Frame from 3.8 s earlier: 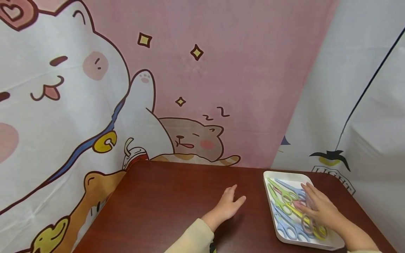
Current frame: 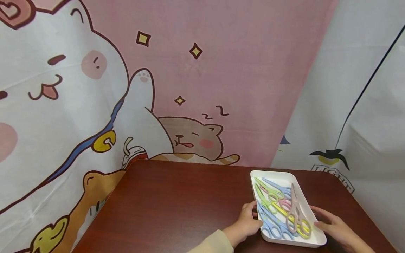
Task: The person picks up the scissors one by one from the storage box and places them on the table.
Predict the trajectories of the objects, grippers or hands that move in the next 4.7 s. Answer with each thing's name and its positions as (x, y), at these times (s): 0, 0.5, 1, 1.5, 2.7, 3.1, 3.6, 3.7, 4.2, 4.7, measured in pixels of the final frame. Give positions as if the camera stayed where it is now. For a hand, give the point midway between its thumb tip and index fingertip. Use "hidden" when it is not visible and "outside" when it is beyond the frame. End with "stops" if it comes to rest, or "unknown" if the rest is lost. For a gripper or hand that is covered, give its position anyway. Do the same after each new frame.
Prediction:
white plastic tray: (283, 207) (277, 207) (267, 205) (258, 203) (241, 202) (236, 201) (231, 201) stops
left hand: (264, 213) (257, 212) (247, 211) (237, 210) (220, 208) (215, 207) (210, 207) stops
right hand: (315, 215) (306, 214) (297, 212) (288, 211) (271, 210) (266, 209) (260, 208) (259, 208) stops

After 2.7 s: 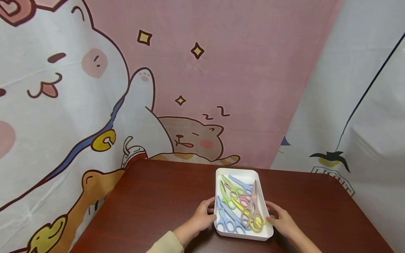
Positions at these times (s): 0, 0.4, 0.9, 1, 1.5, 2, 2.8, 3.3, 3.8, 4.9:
white plastic tray: (241, 203) (236, 202) (231, 202) stops
large pale pink scissors: (254, 204) (254, 204) (254, 204) (254, 204) (254, 204) (254, 204) (254, 204) (254, 204) (254, 204) (229, 192)
left hand: (220, 209) (215, 208) (210, 208) (209, 208) (207, 207) (207, 207) (219, 211) (219, 212) unknown
right hand: (271, 211) (266, 211) (260, 210) (259, 209) (256, 209) (257, 209) (256, 209) (256, 207) (238, 204) (237, 213)

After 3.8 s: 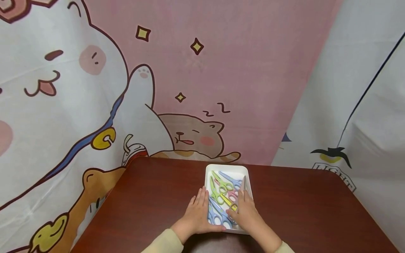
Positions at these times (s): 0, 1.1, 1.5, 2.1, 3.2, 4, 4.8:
large pale pink scissors: (242, 190) (230, 191) (227, 188) (230, 179) (246, 177) (257, 175) (264, 177)
right hand: (239, 201) (238, 210) (238, 206) (237, 193) (250, 189) (263, 190) (271, 190)

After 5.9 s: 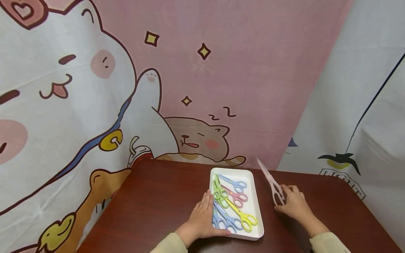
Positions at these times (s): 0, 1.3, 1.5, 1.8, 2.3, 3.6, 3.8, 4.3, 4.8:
large pale pink scissors: (271, 183) (271, 188) (270, 189) stops
right hand: (283, 197) (283, 201) (282, 202) (282, 203) (282, 203) (281, 203) (281, 203) (277, 197) (268, 193)

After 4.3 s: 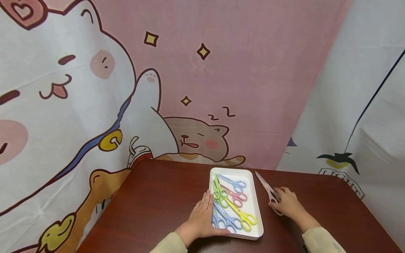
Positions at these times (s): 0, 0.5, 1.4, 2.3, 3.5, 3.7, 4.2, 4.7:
right hand: (277, 196) (267, 192) (248, 191) (234, 195) (239, 199) stops

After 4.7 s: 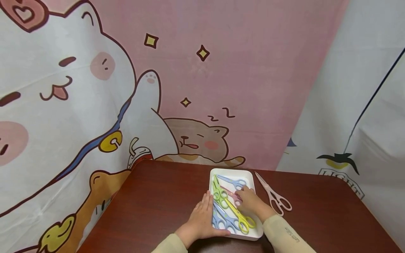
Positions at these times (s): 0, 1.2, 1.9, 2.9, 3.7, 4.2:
small bright pink scissors: (233, 195) (234, 187) (239, 184) (252, 183) (262, 183) (268, 185)
right hand: (240, 201) (242, 194) (246, 191) (259, 190) (268, 190) (275, 192)

